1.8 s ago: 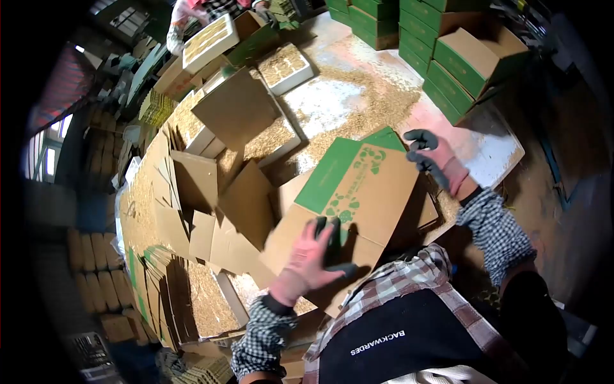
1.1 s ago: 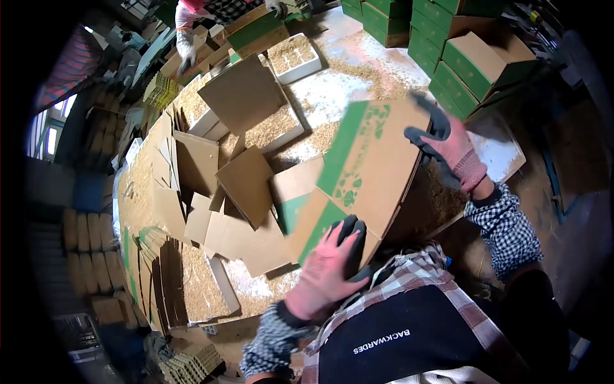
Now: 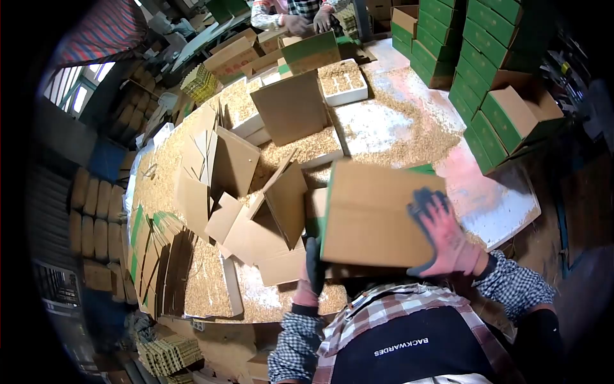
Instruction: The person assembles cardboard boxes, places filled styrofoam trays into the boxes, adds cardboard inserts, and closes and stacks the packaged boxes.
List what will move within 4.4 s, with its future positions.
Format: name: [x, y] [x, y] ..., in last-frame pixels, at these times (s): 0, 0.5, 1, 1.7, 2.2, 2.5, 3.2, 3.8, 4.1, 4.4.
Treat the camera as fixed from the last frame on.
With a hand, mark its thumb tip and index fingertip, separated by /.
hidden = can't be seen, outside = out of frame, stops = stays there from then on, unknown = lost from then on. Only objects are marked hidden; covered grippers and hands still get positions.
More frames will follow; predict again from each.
green and brown cardboard box: [379, 216] [364, 227] [342, 223] [339, 210] [338, 203] [345, 218] [374, 221] [380, 194] [382, 201] [405, 224]
white foam tray filled with husks: hidden hidden [286, 79] [286, 79] [323, 117] [340, 118] [382, 174] [382, 201] [400, 214] [400, 214]
white foam tray filled with husks: [307, 149] [307, 149] [307, 149] [319, 140] [327, 143] stops
flat cardboard sheet: [290, 108] [290, 108] [285, 114] [418, 109] stops
folded cardboard insert: [280, 182] [280, 182] [280, 182] [280, 182] [280, 182] [280, 182] [280, 182] [265, 186] [243, 185] [383, 169]
left hand: [313, 238]/[314, 222] [407, 272]/[419, 253] [302, 251]/[279, 229] [301, 237]/[283, 217] [299, 232]/[282, 215] [299, 233]/[285, 220] [325, 192]/[321, 174] [249, 215]/[243, 208] [229, 205]/[223, 202] [376, 234]/[377, 224]
right hand: [412, 273]/[410, 208] [414, 217]/[421, 179] [308, 95]/[315, 95] [333, 147]/[339, 136] [358, 112]/[361, 115] [367, 118]/[365, 118] [427, 165]/[417, 157] [420, 194]/[421, 180] [448, 192]/[437, 174] [442, 188]/[439, 168]

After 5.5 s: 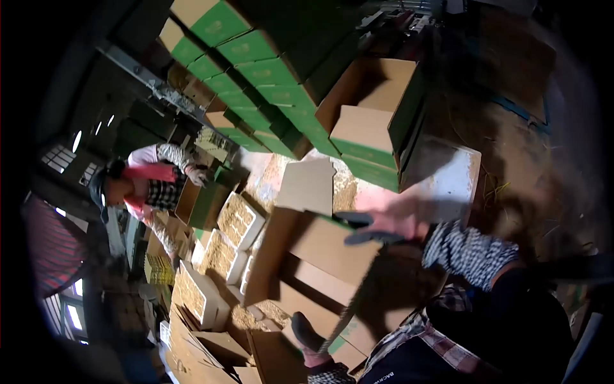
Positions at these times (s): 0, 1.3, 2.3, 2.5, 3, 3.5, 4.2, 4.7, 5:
green and brown cardboard box: [317, 274] [371, 77] stops
green and brown cardboard box: [350, 341] [351, 318] [312, 321] [315, 352] [354, 345] [357, 345] [363, 312] [355, 323] [358, 335]
white foam tray filled with husks: [261, 296] [261, 296] [261, 296] [261, 296] [261, 296] [277, 270] [310, 317] [314, 308] [318, 336]
left hand: [297, 320]/[300, 306] outside/[309, 374] outside/[277, 370] [351, 374]/[354, 358] outside outside/[291, 383] [277, 346]/[279, 338] [270, 345]/[266, 337] [271, 347]/[264, 340]
right hand: [353, 237]/[342, 205] [352, 267]/[331, 230] [367, 352]/[344, 311] [339, 329]/[327, 300] [279, 316]/[265, 312] [258, 254]/[252, 240] [304, 288]/[303, 280] [322, 295]/[321, 276] [329, 331]/[319, 301]

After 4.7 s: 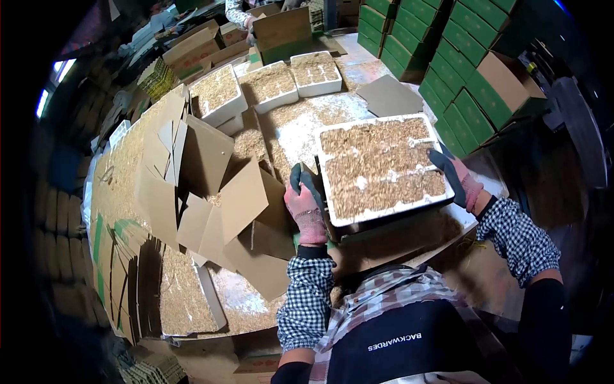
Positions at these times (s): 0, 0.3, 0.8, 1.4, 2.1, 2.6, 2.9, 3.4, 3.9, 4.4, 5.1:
green and brown cardboard box: [374, 219] [366, 232] [365, 225] [403, 211] [390, 187] [419, 180] [484, 49] hidden hidden hidden hidden
green and brown cardboard box: [384, 245] [384, 245] [384, 245] [384, 245] [384, 245] [384, 245] [384, 245] [384, 245] [458, 195] [408, 212] [359, 222]
white foam tray filled with husks: [384, 168] [383, 191] [379, 192] hidden hidden hidden hidden hidden hidden hidden hidden
folded cardboard insert: [244, 200] [244, 200] [244, 200] [376, 180] [392, 193] [406, 186] [406, 186] hidden hidden hidden hidden
left hand: [302, 175]/[298, 166] [299, 178]/[292, 168] [307, 182]/[298, 167] [361, 233]/[371, 225] [388, 194]/[397, 174] [337, 198]/[337, 193] [460, 81]/[446, 70] [435, 132]/[428, 118] [419, 269]/[424, 237] [361, 268]/[374, 235] [393, 241]/[403, 211]
right hand: [432, 154]/[423, 146] [435, 181]/[432, 154] [423, 180]/[426, 161] [427, 191]/[424, 166] [435, 175]/[435, 156] [432, 183]/[427, 157] [559, 118]/[558, 113] [520, 156]/[519, 150] [488, 166]/[474, 144] [405, 173]/[416, 137] [422, 217]/[414, 202]

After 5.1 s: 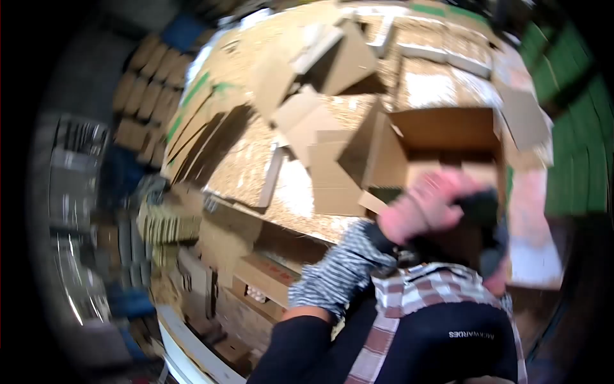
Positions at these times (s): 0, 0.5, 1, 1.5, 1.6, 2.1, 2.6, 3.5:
green and brown cardboard box: [441, 173] [428, 171] [444, 167] [452, 227] [442, 222] [413, 174] [409, 188] [427, 165]
white foam tray filled with husks: [245, 173] [245, 173] [246, 186] [463, 150] [472, 163] [458, 171] stops
flat cardboard sheet: [523, 117] [523, 117] [523, 117] [523, 117] [523, 117] [523, 118] [512, 117] [524, 152]
left hand: [459, 215]/[484, 193] [241, 184]/[235, 183] [233, 214]/[240, 205] [400, 185]/[390, 142] [420, 180]/[421, 138] [424, 167]/[421, 149] [419, 162]/[422, 142] [407, 175]/[399, 151]
right hand: [492, 227]/[494, 210] [497, 205]/[496, 175] [502, 195]/[500, 169] [509, 183]/[499, 167] [512, 189]/[499, 180] [531, 138]/[539, 136] [536, 122]/[545, 119] [529, 162]/[533, 159]

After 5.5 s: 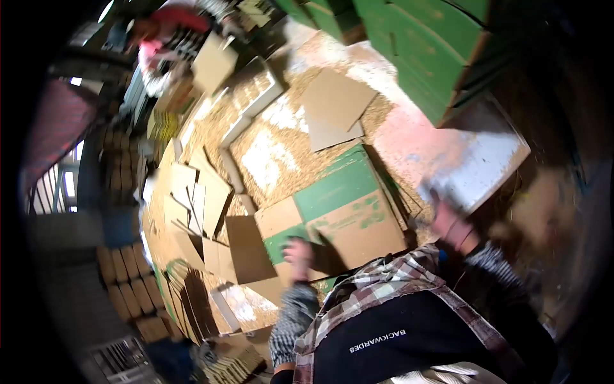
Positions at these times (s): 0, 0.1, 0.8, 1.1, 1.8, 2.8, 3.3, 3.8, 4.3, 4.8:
green and brown cardboard box: [331, 219] [337, 217] [302, 234] [297, 237] [315, 198] [315, 198] [321, 189] [323, 182] [294, 214] [326, 243]
white foam tray filled with husks: hidden hidden hidden hidden [213, 281] [213, 281] [221, 278] [199, 297] [206, 288] [255, 230]
left hand: [308, 231]/[281, 232] [362, 264]/[340, 239] [276, 272]/[281, 261] [266, 272]/[250, 247] [323, 278]/[323, 268] [209, 283]/[218, 291] [222, 281]/[227, 287] [202, 309]/[207, 312] [199, 324]/[203, 308] [219, 255]/[220, 228]
right hand: [423, 202]/[433, 173] [404, 231]/[404, 205] [267, 221]/[266, 182] [275, 198]/[264, 179] [358, 213]/[352, 196] [321, 225]/[299, 197] [338, 214]/[315, 186] [346, 194]/[317, 164] [317, 200]/[289, 174] [322, 196]/[307, 151]

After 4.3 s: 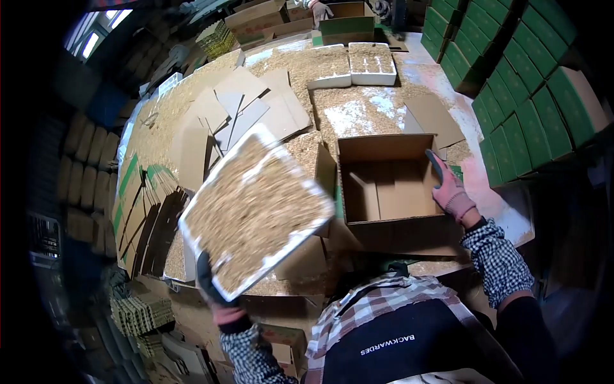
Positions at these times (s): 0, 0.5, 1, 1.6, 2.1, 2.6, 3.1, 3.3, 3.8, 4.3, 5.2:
green and brown cardboard box: [391, 187] [429, 224] [385, 178] [400, 176] [388, 189] [514, 170] hidden [602, 115] hidden hidden hidden
green and brown cardboard box: [413, 245] [413, 245] [413, 245] [413, 245] [413, 245] [413, 245] [413, 245] [413, 245] [462, 191] [420, 212] [425, 202]
white foam tray filled with husks: [255, 211] [407, 174] [394, 177] [413, 156] hidden hidden hidden hidden hidden hidden hidden
folded cardboard insert: [434, 117] [434, 117] [432, 124] [380, 186] [387, 186] [387, 186] hidden hidden hidden hidden hidden
left hand: [201, 258]/[214, 238] [350, 176]/[343, 150] [346, 185]/[336, 163] [354, 151]/[345, 124] [353, 186]/[340, 160] [478, 169]/[443, 131] unknown
right hand: [438, 186]/[432, 151] [434, 186]/[444, 144] [428, 133]/[439, 114] [417, 220]/[410, 212] [402, 190]/[423, 168] [531, 176]/[527, 154] unknown

